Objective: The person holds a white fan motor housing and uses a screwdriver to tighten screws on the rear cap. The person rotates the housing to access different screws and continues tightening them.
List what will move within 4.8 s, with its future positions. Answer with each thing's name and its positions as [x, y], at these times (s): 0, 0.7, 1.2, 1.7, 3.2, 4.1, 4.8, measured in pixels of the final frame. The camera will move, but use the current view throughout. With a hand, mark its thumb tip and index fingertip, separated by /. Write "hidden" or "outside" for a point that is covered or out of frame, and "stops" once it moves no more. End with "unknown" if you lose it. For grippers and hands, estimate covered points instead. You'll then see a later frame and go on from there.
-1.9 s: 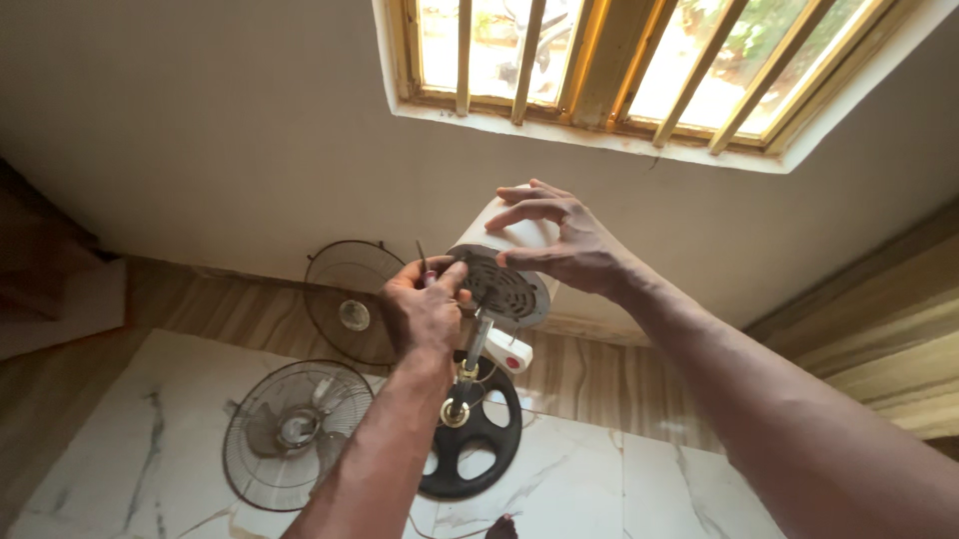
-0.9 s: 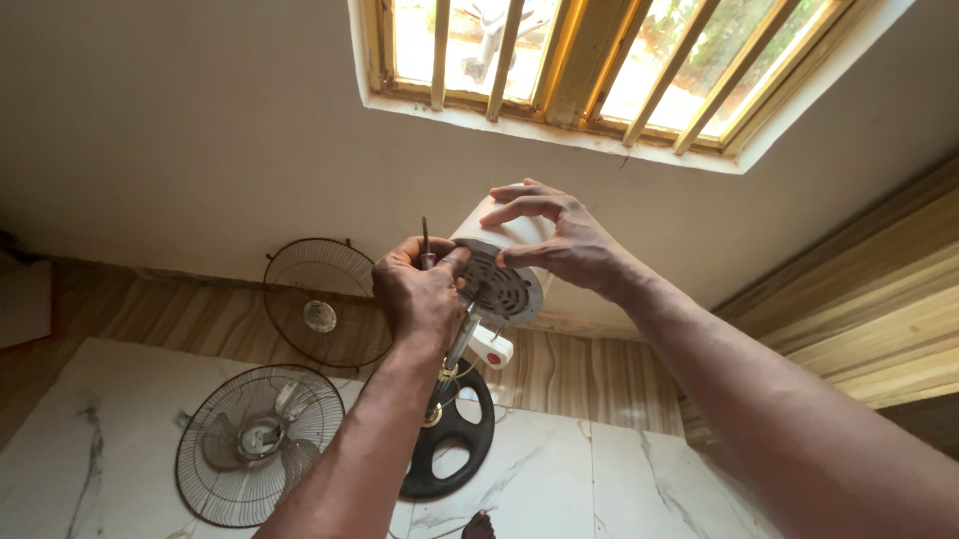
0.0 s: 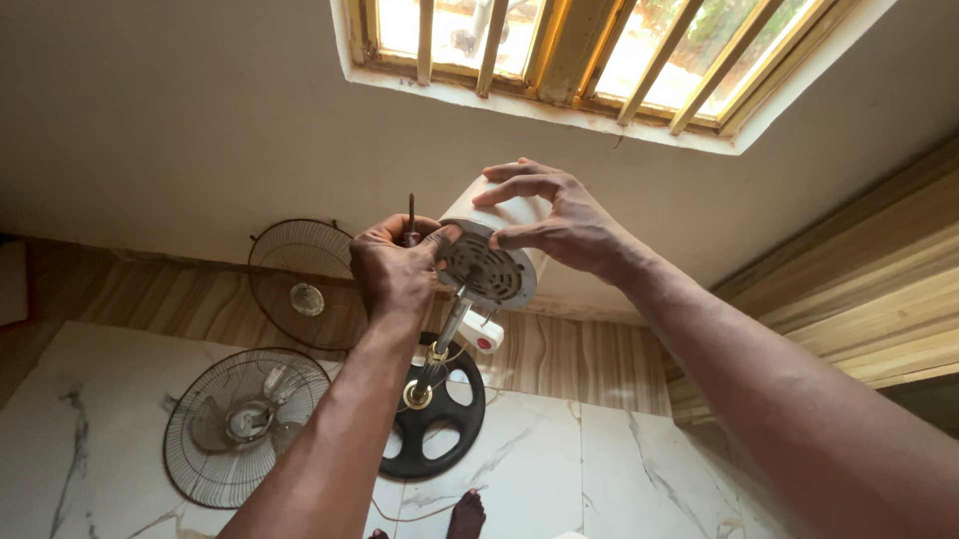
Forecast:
red-handled screwdriver: [411, 234] [414, 238] [437, 249] [436, 248] hidden [432, 275] [455, 237]
left hand: [453, 228]/[442, 230] [423, 242]/[435, 242] [444, 249]/[440, 240] [440, 250]/[441, 238] [457, 249]/[458, 247] [449, 244]/[460, 233] [456, 238]/[455, 244]
right hand: [492, 249]/[476, 207] [489, 252]/[472, 206] [490, 254]/[473, 207] [489, 253]/[474, 208] [493, 262]/[473, 210] [489, 265]/[482, 208] [500, 261]/[493, 195]

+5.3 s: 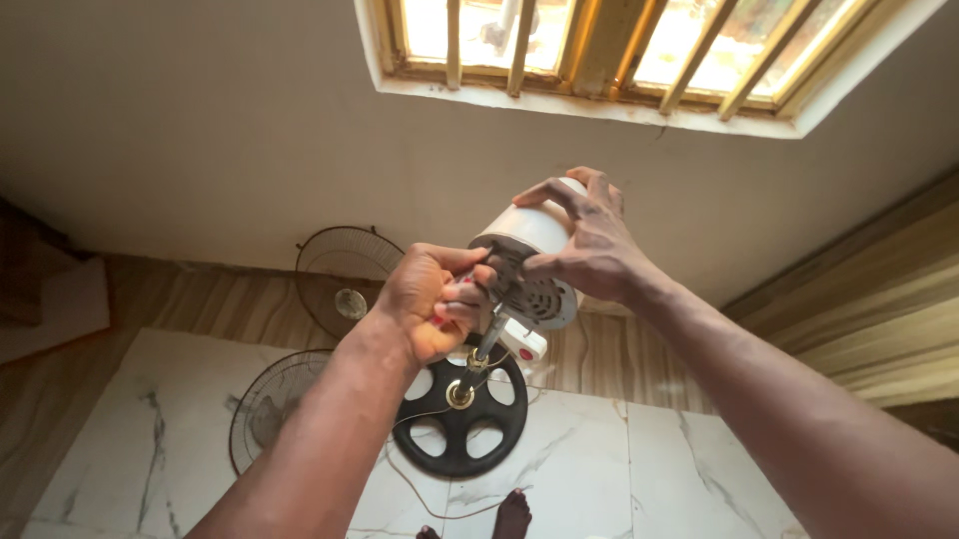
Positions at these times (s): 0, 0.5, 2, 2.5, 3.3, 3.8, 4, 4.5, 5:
red-handled screwdriver: [457, 293] hidden [478, 319] [476, 307] [473, 288] [467, 300] [466, 300] [469, 298] hidden
left hand: [485, 247]/[486, 257] [487, 259]/[484, 264] [490, 260]/[501, 268] [509, 263]/[500, 265] [490, 265]/[492, 263] [500, 265]/[507, 261] [493, 267]/[501, 264] [501, 262]/[506, 258] [496, 268]/[499, 266]
right hand: [530, 275]/[522, 205] [529, 282]/[517, 213] [518, 282]/[503, 216] [522, 278]/[506, 217] stops

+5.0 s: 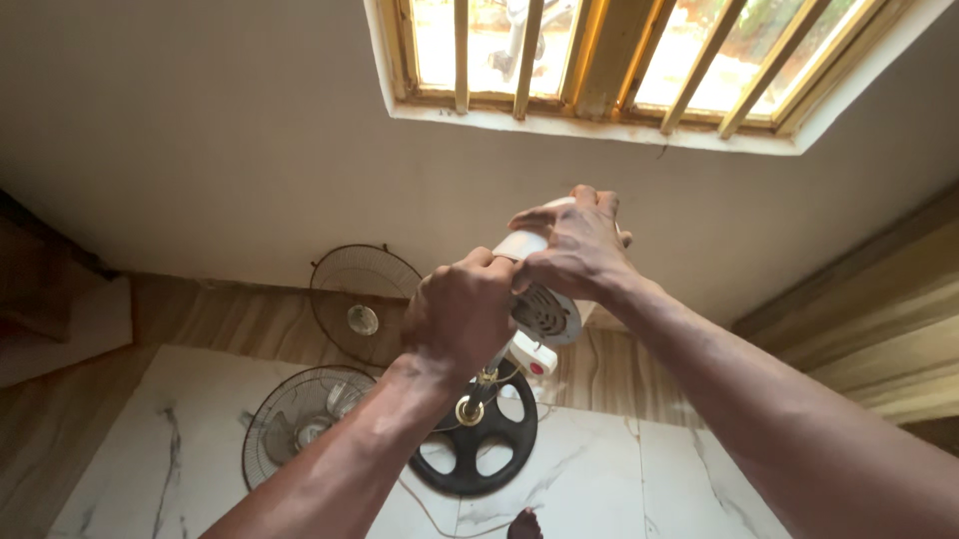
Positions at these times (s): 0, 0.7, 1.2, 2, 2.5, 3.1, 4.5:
red-handled screwdriver: hidden hidden [481, 294] [486, 300] [482, 289] [478, 276] [435, 269]
left hand: [499, 280]/[502, 278] [503, 291]/[505, 288] [500, 279]/[504, 277] [497, 285]/[501, 284] [505, 277]/[499, 276] [490, 284]/[472, 252] [461, 274]/[437, 242]
right hand: [521, 286]/[514, 228] [526, 290]/[515, 234] [519, 288]/[512, 230] [521, 293]/[515, 234] [519, 292]/[518, 235] [525, 243]/[574, 189] [513, 235]/[608, 205]

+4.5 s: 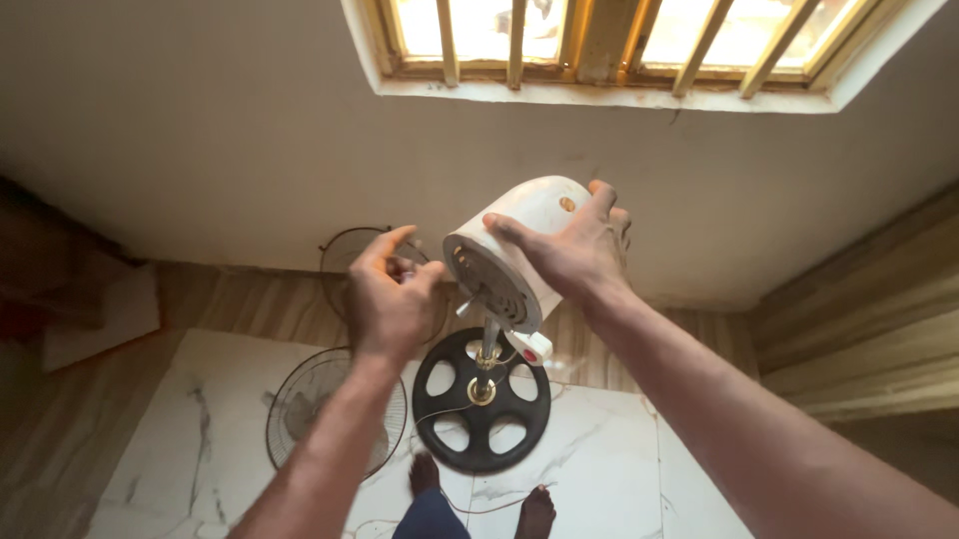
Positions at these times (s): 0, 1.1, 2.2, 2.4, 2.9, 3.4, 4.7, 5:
white fan motor housing: [520, 250] [533, 258] [533, 258] [533, 258] [533, 258] [533, 258] [494, 249] [483, 253]
red-handled screwdriver: [412, 262] [408, 134] [428, 106] [411, 107] [381, 162] [402, 193] [403, 310] [422, 301]
left hand: [439, 267]/[414, 233] [416, 137]/[412, 145] [438, 117]/[437, 117] [431, 115]/[431, 116] [390, 112]/[416, 107] [412, 132]/[425, 130] [455, 307]/[454, 298] [478, 299]/[475, 292]
right hand: [488, 226]/[597, 187] [382, 124]/[396, 141] [378, 114]/[390, 130] [382, 112]/[391, 130] [365, 118]/[377, 134] [411, 146]/[415, 154] [520, 318]/[489, 214] [511, 322]/[482, 220]

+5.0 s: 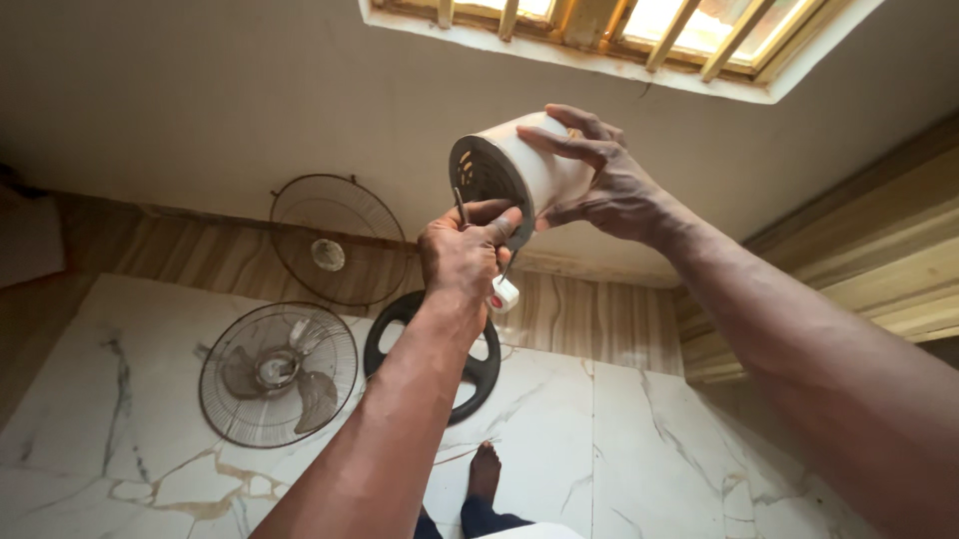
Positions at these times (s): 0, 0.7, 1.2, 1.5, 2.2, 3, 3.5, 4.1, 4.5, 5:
red-handled screwdriver: [462, 214] [460, 209] [424, 265] [449, 259] [450, 257] [455, 251] [463, 247] [466, 290] [480, 279] [490, 267]
left hand: [517, 213]/[512, 208] [518, 203]/[512, 206] [468, 252]/[465, 247] [490, 249]/[487, 246] [497, 252]/[486, 255] [497, 248]/[491, 248] [503, 253]/[498, 248] [476, 265]/[493, 269] [492, 260]/[509, 264] [499, 256]/[515, 253]
right hand: [540, 240]/[522, 142] [538, 242]/[521, 142] [540, 243]/[521, 139] [540, 246]/[525, 140] [536, 249]/[521, 141] [518, 252]/[574, 116] [503, 253]/[601, 130] [514, 249]/[597, 131] stops

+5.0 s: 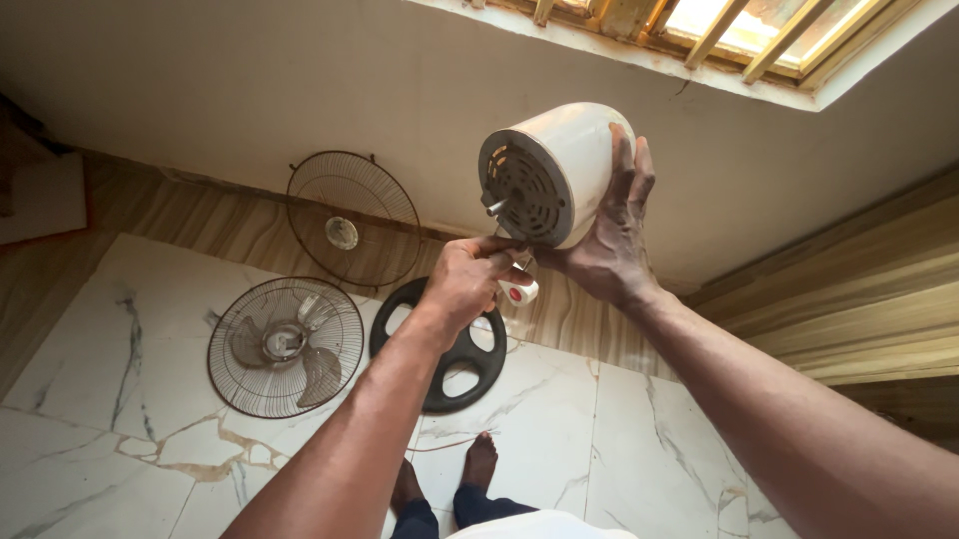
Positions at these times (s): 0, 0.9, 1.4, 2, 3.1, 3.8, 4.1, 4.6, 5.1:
red-handled screwdriver: [502, 262] [508, 261] [508, 265] [512, 261] [506, 252] [522, 252] [517, 262] [529, 254] [515, 280]
left hand: [512, 252]/[529, 250] [512, 269]/[530, 248] [516, 268]/[528, 248] [519, 264]/[522, 252] [500, 248]/[511, 250] [522, 257]/[522, 255] [515, 242]/[524, 263] [519, 266]/[528, 265] [512, 268]/[524, 272]
right hand: [529, 250]/[625, 129] [537, 250]/[632, 134] [542, 251]/[631, 132] [542, 252]/[632, 128] [542, 249]/[631, 129] [545, 244]/[640, 130] [545, 239]/[628, 131] [554, 241]/[626, 136] [548, 248]/[625, 138]

